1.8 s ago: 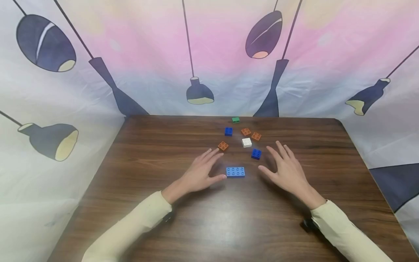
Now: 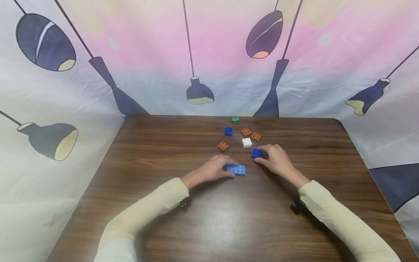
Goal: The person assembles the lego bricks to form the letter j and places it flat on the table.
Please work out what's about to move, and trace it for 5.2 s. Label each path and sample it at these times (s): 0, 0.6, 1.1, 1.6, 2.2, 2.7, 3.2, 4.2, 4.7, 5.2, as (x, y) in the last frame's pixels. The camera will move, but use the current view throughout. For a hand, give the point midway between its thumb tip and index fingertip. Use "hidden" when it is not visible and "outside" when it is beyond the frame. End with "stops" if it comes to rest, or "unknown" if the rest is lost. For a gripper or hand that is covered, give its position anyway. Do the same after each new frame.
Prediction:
light blue long lego brick: (236, 170) (237, 164) (237, 160) stops
dark blue square lego brick: (256, 154) (256, 153) (254, 152) (249, 153) (246, 156) stops
left hand: (232, 171) (233, 164) (232, 161) stops
right hand: (252, 154) (252, 154) (250, 151) (244, 153) (241, 156) (241, 158) (240, 158) (239, 159) (238, 159) (235, 160)

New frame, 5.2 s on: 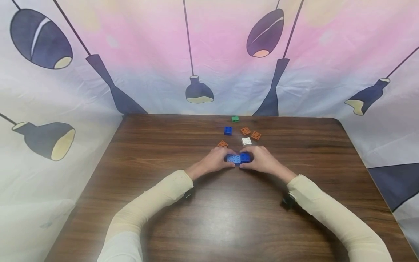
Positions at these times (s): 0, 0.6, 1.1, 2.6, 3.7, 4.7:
orange square lego brick: (223, 144) (223, 144) (223, 144) (221, 146) (226, 156) (228, 156)
left hand: (232, 160) (227, 150) (220, 144) (219, 146) (223, 157) (224, 158)

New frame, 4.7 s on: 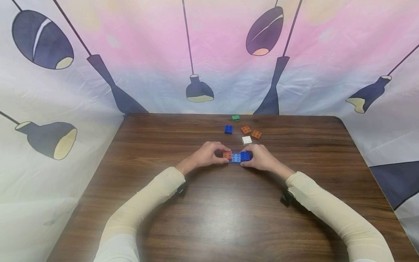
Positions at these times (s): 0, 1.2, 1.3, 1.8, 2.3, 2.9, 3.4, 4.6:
left hand: (225, 157) (225, 158) (226, 158) (233, 158) (237, 158) stops
right hand: (236, 159) (236, 160) (236, 159) (238, 158) (252, 153) (255, 142) (254, 135) (251, 134)

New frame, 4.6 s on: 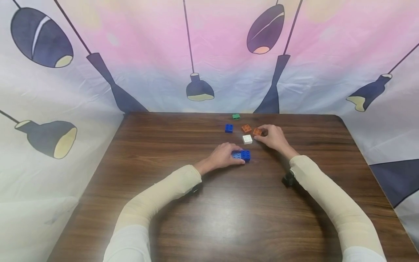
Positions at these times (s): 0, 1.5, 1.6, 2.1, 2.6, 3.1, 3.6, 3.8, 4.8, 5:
orange square lego brick: (258, 132) (254, 138) (253, 138) (250, 145) (248, 149) (247, 151) stops
right hand: (252, 132) (247, 138) (247, 139) (243, 145) (241, 149) (240, 152) stops

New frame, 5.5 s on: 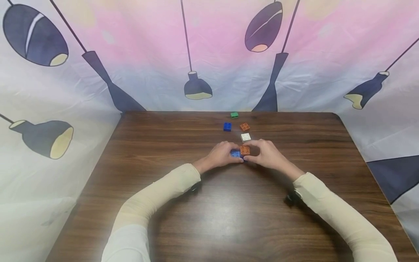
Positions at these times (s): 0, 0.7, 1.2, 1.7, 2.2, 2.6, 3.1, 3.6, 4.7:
right hand: (239, 151) (250, 144) (247, 137) (242, 137) (240, 137) (241, 138) (243, 137) (243, 136) (240, 145)

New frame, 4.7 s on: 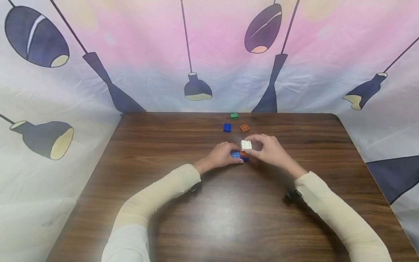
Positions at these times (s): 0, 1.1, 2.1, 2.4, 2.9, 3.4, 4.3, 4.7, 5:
right hand: (240, 146) (239, 149) (239, 150) (239, 150) (239, 150) (242, 149) (245, 133) (243, 129) (242, 127)

